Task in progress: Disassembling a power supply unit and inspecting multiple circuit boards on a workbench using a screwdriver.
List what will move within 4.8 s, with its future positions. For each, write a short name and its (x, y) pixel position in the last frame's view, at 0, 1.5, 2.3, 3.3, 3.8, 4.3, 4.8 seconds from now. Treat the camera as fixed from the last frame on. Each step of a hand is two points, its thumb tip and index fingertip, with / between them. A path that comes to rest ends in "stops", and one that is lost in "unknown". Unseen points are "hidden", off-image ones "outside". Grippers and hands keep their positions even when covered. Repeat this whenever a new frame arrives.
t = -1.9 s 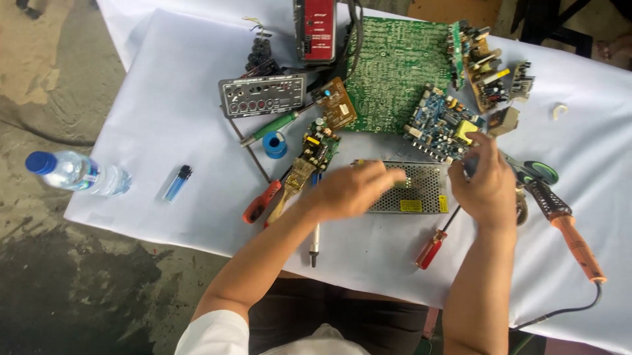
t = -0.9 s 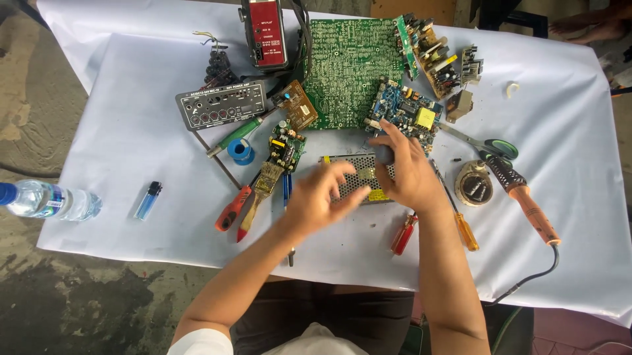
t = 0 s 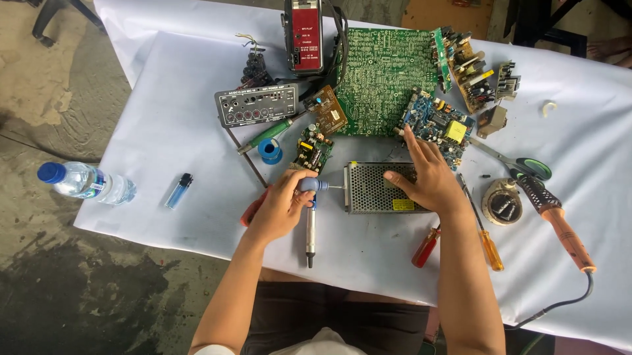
stubby blue screwdriver: (315, 184) (316, 187) (316, 186) (315, 186) (313, 171) (366, 135) (346, 133)
left hand: (309, 190)/(314, 175) (315, 194)/(318, 179) (316, 193)/(318, 179) (316, 192)/(316, 178) (310, 177)/(307, 161) (368, 143)/(368, 124) (351, 139)/(345, 123)
right hand: (384, 175)/(406, 127) (381, 173)/(401, 129) (381, 173)/(400, 130) (348, 204)/(344, 189) (366, 218)/(358, 163) (380, 221)/(390, 161) (383, 222)/(398, 161)

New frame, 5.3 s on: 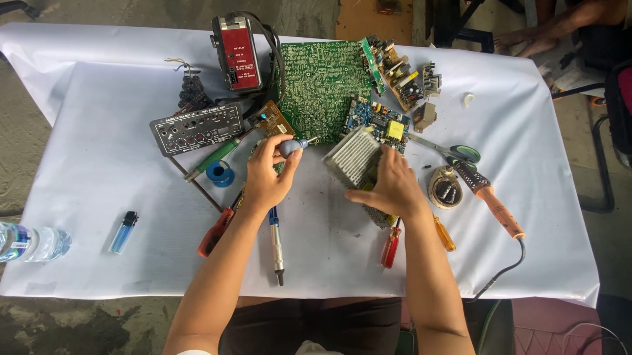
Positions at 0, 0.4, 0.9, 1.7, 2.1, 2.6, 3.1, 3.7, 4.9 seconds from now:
perforated metal power supply: (367, 177) (414, 148) stops
stubby blue screwdriver: (293, 147) (304, 151) (308, 157) (322, 171) (344, 152) hidden hidden hidden (354, 143)
large green and brown circuit board: (322, 91) (322, 91) (322, 91) (322, 91) (320, 90) (319, 87) (315, 83) (303, 87) (279, 91)
left hand: (300, 151)/(291, 137) (314, 155)/(303, 141) (320, 163)/(308, 149) (331, 169)/(320, 169) (312, 136)/(308, 147) (305, 128)/(303, 142) (288, 123)/(287, 127) (276, 122)/(264, 117) (228, 115)/(215, 105)
right hand: (344, 196)/(381, 149) (390, 141)/(451, 131) (389, 140)/(448, 131) (331, 183)/(322, 143) (341, 156)/(352, 144) (354, 154)/(361, 144) (353, 153)/(361, 144) (353, 146)/(363, 141) (355, 147)/(364, 140)

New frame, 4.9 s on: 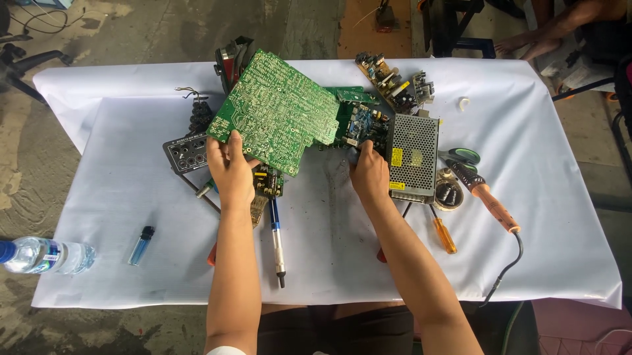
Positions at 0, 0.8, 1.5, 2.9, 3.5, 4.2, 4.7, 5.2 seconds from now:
stubby blue screwdriver: (354, 155) (354, 151) (342, 172) hidden hidden hidden (423, 138) (416, 143)
large green and brown circuit board: (276, 111) (271, 151) (302, 186) (362, 166) (363, 172) (346, 184) (323, 206) (337, 211)
left hand: (232, 136)/(221, 128) (222, 158)/(222, 176) (284, 173)/(283, 185) (349, 135)/(319, 119) (334, 167)/(305, 152) (296, 141)/(294, 153) (296, 159)/(277, 160) (316, 164)/(293, 163)
right hand: (354, 159)/(363, 151) (355, 159)/(360, 149) (324, 181)/(323, 170) (378, 197)/(371, 189) (374, 169)/(362, 163) (383, 139)/(367, 139) (413, 133)/(413, 135) (400, 141)/(417, 141)

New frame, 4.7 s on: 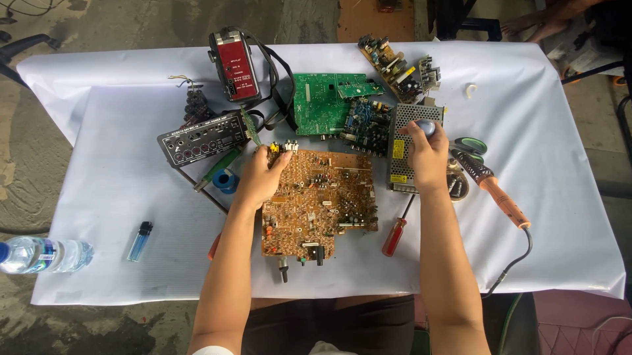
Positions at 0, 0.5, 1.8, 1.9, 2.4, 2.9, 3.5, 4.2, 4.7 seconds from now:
perforated metal power supply: (415, 148) (415, 147) (422, 131) stops
stubby blue screwdriver: (424, 128) (416, 133) (425, 130) (421, 131) (339, 185) (312, 215) (317, 211) (370, 158) (357, 166)
large green and brown circuit board: (319, 200) (333, 205) (335, 203) (335, 203) (332, 205) (335, 204) (341, 203) stops
blue and silver desoldering pump: (282, 266) (282, 266) (282, 266) (282, 266) (282, 266) (275, 235) stops
left hand: (290, 151)/(271, 151) (312, 157)/(288, 155) (313, 162)/(288, 153) (310, 159)/(288, 155) (276, 173)/(270, 167) (281, 192)/(275, 183) (282, 201)/(276, 184) (323, 166)/(310, 157) (301, 161)/(301, 149)
right hand: (413, 123)/(413, 125) (400, 131)/(417, 131) (397, 132)/(436, 129) (393, 131)/(433, 128) (325, 222)/(335, 184) (316, 259)/(313, 210) (327, 245)/(318, 204) (362, 165)/(367, 154) (350, 174)/(353, 163)

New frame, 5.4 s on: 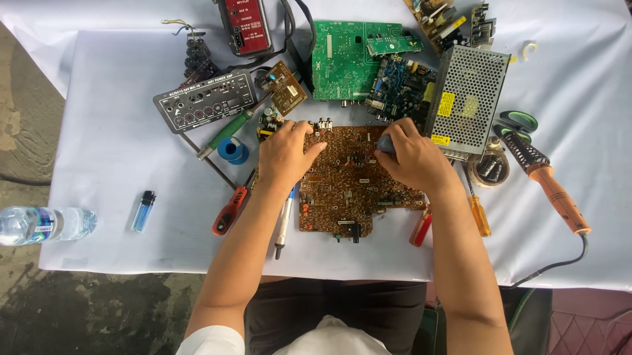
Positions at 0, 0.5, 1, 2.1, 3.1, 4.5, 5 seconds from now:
stubby blue screwdriver: (386, 144) (386, 143) (386, 140) (395, 150) (389, 153) (454, 121) (350, 161)
left hand: (322, 146)/(309, 134) (319, 153)/(314, 149) (318, 154)/(315, 156) (319, 147)/(313, 156) (319, 150)/(310, 159) (330, 137)/(321, 138) (370, 189)/(367, 141)
right hand: (381, 153)/(387, 139) (380, 153)/(386, 139) (381, 148)/(386, 135) (402, 163)/(396, 145) (403, 164)/(390, 149) (433, 121)/(447, 107) (348, 171)/(358, 147)

